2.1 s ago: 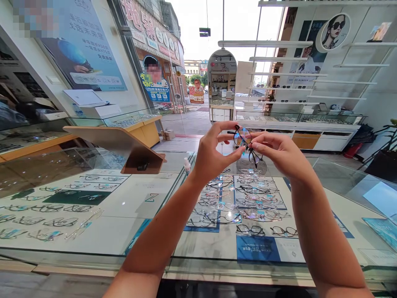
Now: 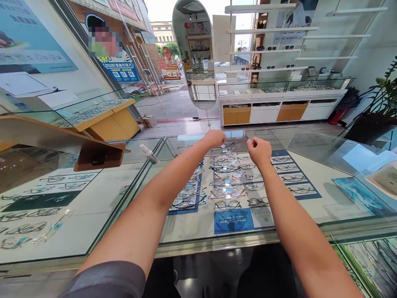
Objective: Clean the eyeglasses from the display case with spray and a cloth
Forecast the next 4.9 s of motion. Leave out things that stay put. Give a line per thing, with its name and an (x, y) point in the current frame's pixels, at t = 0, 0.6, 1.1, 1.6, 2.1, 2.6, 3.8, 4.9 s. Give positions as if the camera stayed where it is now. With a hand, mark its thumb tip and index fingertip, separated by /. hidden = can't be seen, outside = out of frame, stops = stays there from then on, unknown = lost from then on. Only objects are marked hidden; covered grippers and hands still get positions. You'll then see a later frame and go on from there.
dark thin-framed eyeglasses with blue tag: (226, 145) (195, 152) (140, 165) stops
black round-framed eyeglasses with blue tag: (193, 201) (193, 201) (196, 202) (193, 196) (191, 160) (197, 161) stops
left hand: (220, 144)/(222, 145) (207, 164)/(201, 166) (184, 208)/(181, 205) (176, 203)/(174, 203) (175, 163)/(181, 164) (183, 165)/(187, 166) (179, 165)/(183, 167) (182, 168)/(184, 170)
right hand: (249, 142)/(253, 149) (248, 142)/(256, 151) (245, 143)/(254, 152) (243, 142)/(253, 151) (178, 167)/(187, 167) (191, 167)/(194, 169) (191, 171)/(190, 162) (180, 179)/(181, 169)

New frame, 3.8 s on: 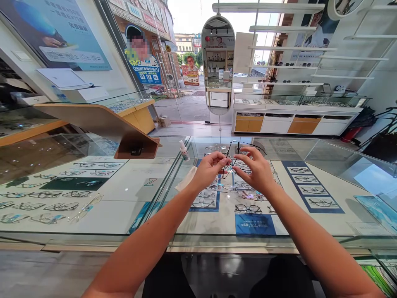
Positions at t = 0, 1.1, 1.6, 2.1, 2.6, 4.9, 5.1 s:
black round-framed eyeglasses with blue tag: (232, 160) (233, 160) (236, 160) (238, 159) (240, 158) (242, 154) (242, 154)
small white spray bottle: (184, 151) (184, 151) (184, 151) (183, 151) (205, 154) (189, 149) (183, 150)
left hand: (229, 159)/(227, 162) (232, 162)/(228, 165) (211, 151)/(210, 148) (190, 153)/(184, 150) (209, 147)/(210, 152) (201, 144)/(201, 150) (191, 156)/(187, 152)
right hand: (235, 166)/(234, 158) (226, 173)/(225, 164) (232, 168)/(231, 162) (236, 165)/(233, 166) (239, 161)/(236, 166) (242, 157)/(237, 163) (241, 158)/(239, 164)

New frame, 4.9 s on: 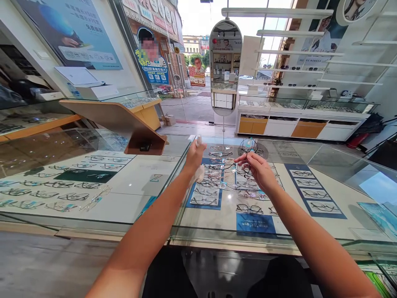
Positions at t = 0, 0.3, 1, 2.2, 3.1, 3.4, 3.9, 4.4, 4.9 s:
black round-framed eyeglasses with blue tag: (246, 154) (246, 154) (246, 154) (250, 152) (252, 150) (253, 150) (251, 152) (248, 154) (247, 156)
small white spray bottle: (199, 145) (191, 147) (195, 149) stops
beige cleaning cloth: (198, 174) (198, 174) (198, 174) (193, 172) (220, 158) (239, 163) (245, 168) (243, 172) (236, 166)
left hand: (207, 142)/(206, 148) (196, 154)/(193, 150) unknown
right hand: (246, 156)/(241, 161) (245, 157)/(243, 163) (247, 156)/(243, 161) (251, 152)/(246, 157) (255, 149)/(249, 155) (255, 149)/(249, 154) (252, 152)/(245, 155) (247, 155)/(240, 158) (249, 153)/(243, 156)

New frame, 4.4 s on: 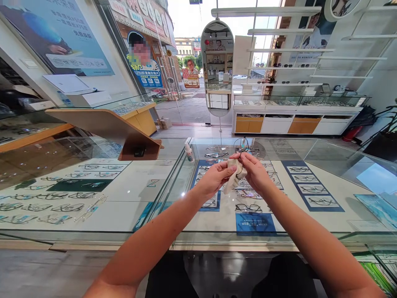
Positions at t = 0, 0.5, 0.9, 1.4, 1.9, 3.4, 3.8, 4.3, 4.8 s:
black round-framed eyeglasses with blue tag: (242, 154) (241, 156) (234, 163) (236, 161) (235, 163) (242, 154) (241, 157) (234, 164) (231, 167)
beige cleaning cloth: (234, 173) (228, 168) (221, 166) (218, 163) (218, 161) (219, 164) (213, 159) (218, 160) (219, 164)
left hand: (239, 167)/(240, 168) (230, 157)/(232, 158) (232, 160)/(225, 161) (221, 151)/(218, 154) (218, 147)/(220, 149) (219, 156)/(225, 156) (215, 150)/(216, 150) (217, 156)/(218, 156) (223, 156)/(223, 156)
right hand: (240, 155)/(234, 159) (243, 153)/(238, 157) (234, 163)/(230, 170) (237, 161)/(233, 169) (235, 164)/(230, 171) (244, 155)/(240, 161) (241, 158)/(238, 165) (234, 166)/(231, 174) (230, 170)/(228, 179)

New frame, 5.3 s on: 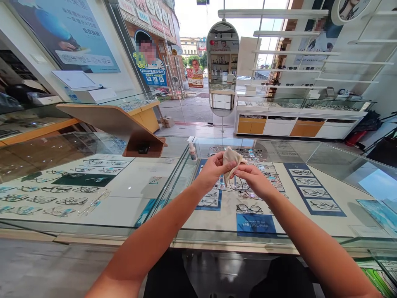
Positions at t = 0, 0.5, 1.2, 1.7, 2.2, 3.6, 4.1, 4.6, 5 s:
black round-framed eyeglasses with blue tag: (235, 168) (235, 167) (234, 168) (235, 167) (231, 169) (233, 167) (244, 155) stops
beige cleaning cloth: (231, 161) (230, 162) (231, 165) (230, 161) (227, 165) (229, 162) (235, 173) (234, 176) (237, 172)
left hand: (237, 163)/(234, 158) (234, 163)/(236, 160) (239, 162)/(234, 163) (232, 162)/(233, 159) (230, 154)/(230, 163) (227, 150)/(229, 160) (239, 162)/(240, 172) (241, 164)/(242, 172) (245, 173)/(244, 169)
right hand: (233, 171)/(231, 178) (238, 168)/(236, 177) (232, 175)/(231, 182) (238, 166)/(235, 172) (233, 171)/(231, 177) (235, 168)/(233, 175) (247, 156)/(243, 160) (240, 162)/(234, 161) (241, 160)/(236, 161)

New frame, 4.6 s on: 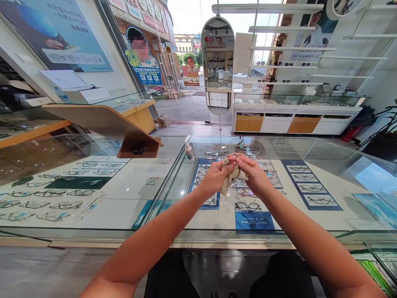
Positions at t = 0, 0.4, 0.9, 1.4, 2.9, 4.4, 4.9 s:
black round-framed eyeglasses with blue tag: (239, 156) (238, 156) (237, 159) (235, 156) (239, 157) (259, 138) (257, 141)
beige cleaning cloth: (231, 175) (233, 171) (234, 174) (233, 172) (237, 171) (186, 166) (178, 173)
left hand: (237, 163)/(238, 170) (242, 171)/(241, 168) (240, 165)/(240, 162) (232, 158)/(231, 171) (242, 174)/(237, 173) (202, 158)/(193, 166) (219, 176)/(217, 177)
right hand: (236, 160)/(230, 160) (237, 158)/(232, 160) (235, 158)/(228, 159) (236, 158)/(228, 156) (239, 157)/(237, 159) (261, 142)/(261, 145) (259, 144)/(259, 146)

